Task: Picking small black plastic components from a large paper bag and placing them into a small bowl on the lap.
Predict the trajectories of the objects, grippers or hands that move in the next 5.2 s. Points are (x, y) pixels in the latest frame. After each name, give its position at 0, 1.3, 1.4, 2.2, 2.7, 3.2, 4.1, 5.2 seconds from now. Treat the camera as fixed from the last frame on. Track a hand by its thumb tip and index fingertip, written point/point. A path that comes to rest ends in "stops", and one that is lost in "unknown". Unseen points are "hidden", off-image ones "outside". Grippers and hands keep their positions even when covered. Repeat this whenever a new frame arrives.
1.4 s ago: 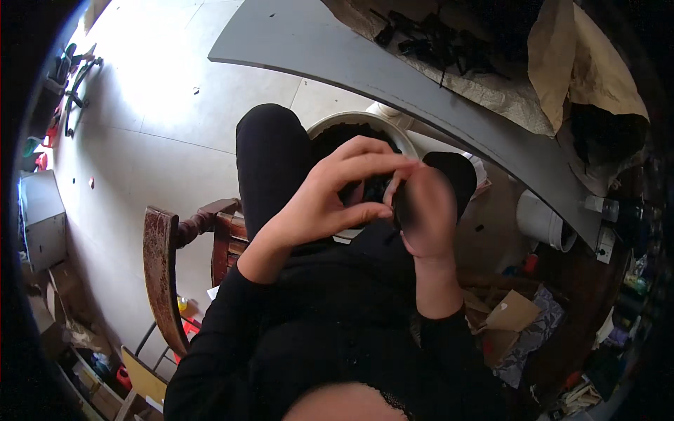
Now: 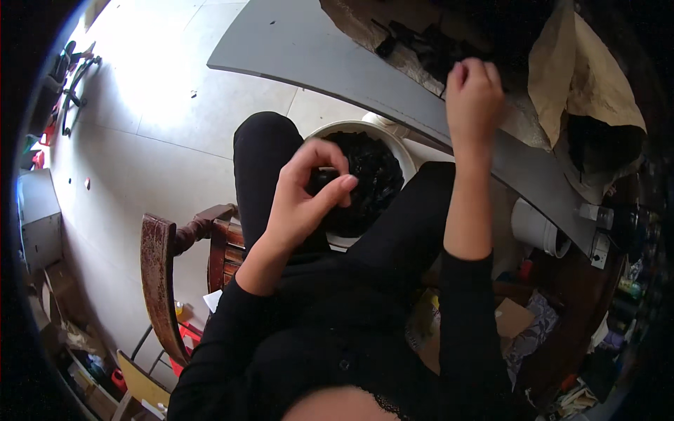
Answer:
small black plastic component: hidden hidden hidden hidden hidden (396, 117) (365, 189) (368, 197)
left hand: (353, 174)/(347, 172) (364, 184)/(367, 173) (364, 183)/(367, 170) (385, 200)/(364, 189) (379, 197)/(373, 178) (356, 155)/(354, 103) (365, 186)/(371, 181) (375, 206)/(365, 181)
right hand: (457, 68)/(462, 71) (377, 180)/(386, 178) (378, 182)/(390, 179) (394, 191)/(376, 175) (418, 134)/(414, 119) (433, 138)/(428, 133) (370, 185)/(382, 185) (390, 197)/(372, 173)

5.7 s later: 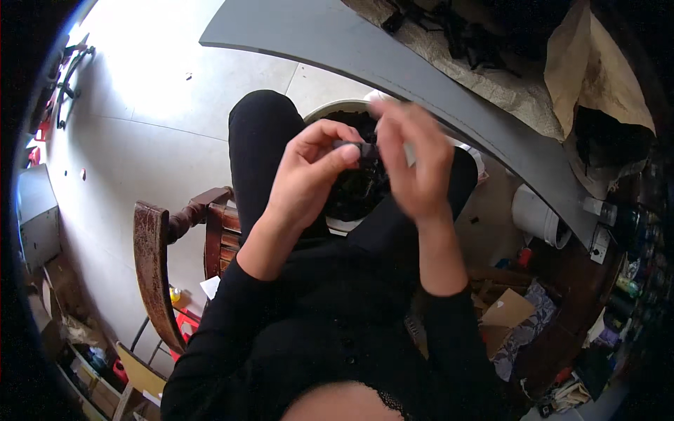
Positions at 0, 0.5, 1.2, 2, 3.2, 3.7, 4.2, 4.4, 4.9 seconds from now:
small black plastic component: hidden (426, 39) (371, 174) (374, 179) hidden hidden hidden hidden hidden
small black plastic component: hidden hidden (408, 14) (408, 14) (416, 12) (365, 159) (360, 176) (363, 163) (374, 176)
left hand: (353, 150)/(353, 138) (318, 121)/(323, 115) (379, 187)/(364, 167) (377, 190)/(374, 165) (340, 162)/(343, 174) (358, 166)/(364, 145) (362, 168)/(364, 164) (357, 164)/(366, 141) (367, 194)/(346, 177)
right hand: (382, 127)/(378, 106) (440, 48)/(439, 46) (392, 164)/(383, 156) (394, 178)/(392, 166) (409, 29)/(410, 17) (391, 152)/(361, 147) (374, 154)/(371, 130) (371, 162)/(374, 156) (400, 157)/(375, 155)

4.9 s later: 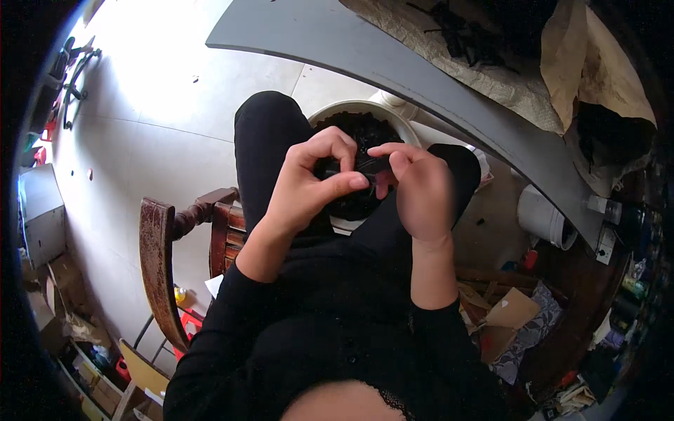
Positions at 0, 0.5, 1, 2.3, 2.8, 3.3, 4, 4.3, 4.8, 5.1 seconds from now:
small black plastic component: hidden hidden hidden (366, 159) (380, 157) (372, 166) (382, 170) hidden hidden hidden
small black plastic component: hidden hidden hidden hidden hidden hidden hidden hidden (434, 66) (378, 136)
left hand: (366, 187)/(347, 171) (382, 170)/(371, 158) (380, 171)/(374, 130) (370, 155)/(371, 145) (372, 168)/(350, 123) (371, 188)/(367, 156) (380, 170)/(370, 164) (381, 179)/(379, 153) (380, 152)/(375, 106) (379, 166)/(381, 121)
right hand: (399, 152)/(375, 150) (382, 164)/(376, 149) (445, 59)/(447, 55) (375, 151)/(379, 154) (398, 150)/(385, 146) (395, 162)/(386, 154) (380, 176)/(382, 154) (463, 82)/(460, 71) (430, 84)/(439, 74) (377, 165)/(375, 154)

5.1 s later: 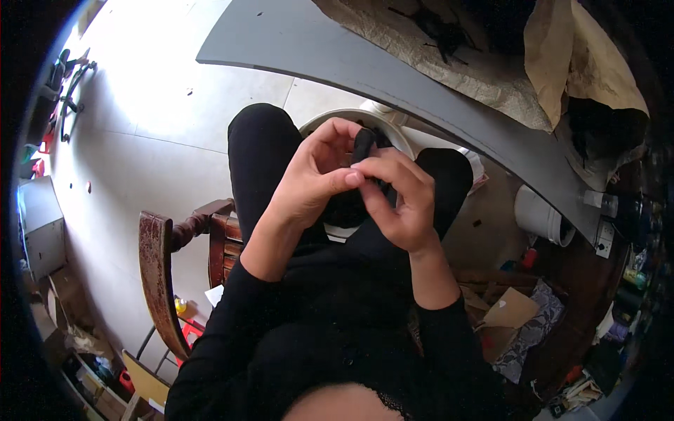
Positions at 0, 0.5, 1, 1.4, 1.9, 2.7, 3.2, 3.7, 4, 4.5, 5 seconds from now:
small black plastic component: (362, 146) (370, 181) (374, 190) (370, 191) (343, 180) hidden hidden hidden hidden hidden hidden
small black plastic component: hidden hidden hidden hidden hidden (427, 20) (376, 159) (362, 170) (368, 158) (362, 184) (373, 190)
left hand: (363, 176)/(366, 130) (375, 195)/(367, 172) (376, 205)/(378, 180) (378, 213)/(376, 176) (354, 183)/(354, 172) (342, 139)/(348, 139) (368, 169)/(368, 144) (363, 169)/(364, 159) (365, 180)/(370, 139) (370, 202)/(355, 171) (380, 198)/(367, 183)
right hand: (363, 175)/(361, 164) (380, 185)/(379, 172) (393, 188)/(394, 179) (392, 178)/(383, 163) (421, 86)/(414, 91) (434, 28)/(441, 29) (402, 137)/(365, 161) (370, 161)/(373, 167) (364, 165)/(372, 158) (388, 191)/(378, 168) (384, 199)/(384, 186)

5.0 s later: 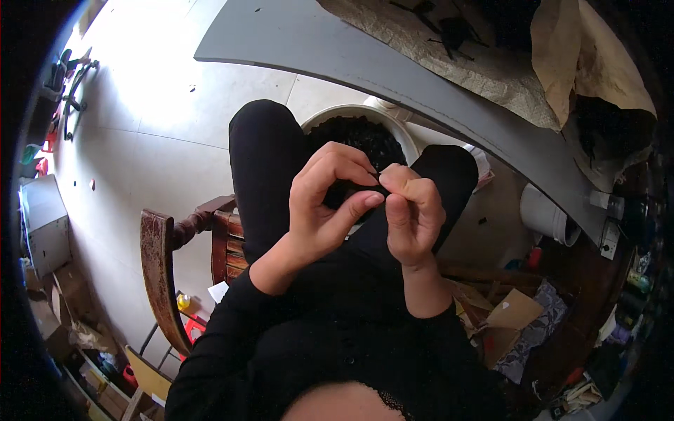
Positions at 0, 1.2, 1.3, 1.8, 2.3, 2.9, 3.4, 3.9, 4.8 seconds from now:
small black plastic component: hidden (376, 152) (381, 159) (375, 175) (368, 178) (359, 183) (358, 180) hidden hidden
left hand: (381, 198)/(367, 183) (358, 153)/(362, 120) (362, 159)/(366, 135) (375, 186)/(374, 171) (366, 182)/(376, 143) (374, 198)/(357, 172) (372, 195)/(359, 175) (366, 191)/(357, 172) (376, 175)/(377, 124)
right hand: (385, 200)/(385, 185) (392, 129)/(383, 126) (395, 136)/(379, 143) (400, 154)/(385, 153) (361, 165)/(371, 163) (375, 184)/(369, 171) (378, 185)/(372, 173) (422, 93)/(419, 88) (393, 170)/(393, 157)

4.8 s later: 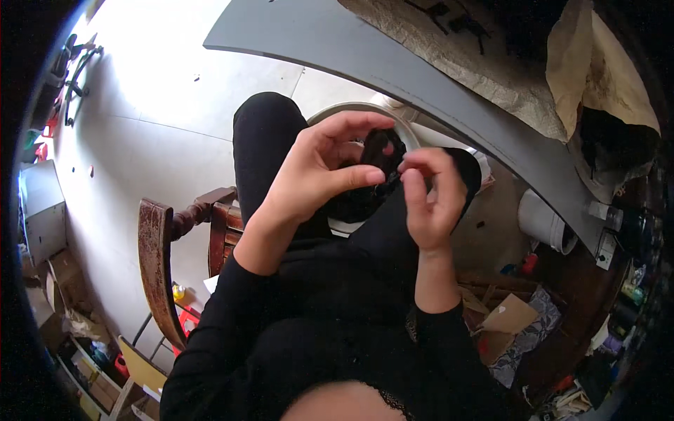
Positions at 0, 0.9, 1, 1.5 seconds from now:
small black plastic component: (383, 151) (386, 183) (386, 185) (400, 208)
left hand: (386, 175)/(388, 123) (383, 193)/(379, 183) (384, 199)/(382, 183) (380, 238)/(394, 194)
right hand: (402, 170)/(403, 157) (388, 192)/(394, 180) (394, 191)/(399, 180) (426, 199)/(411, 186)

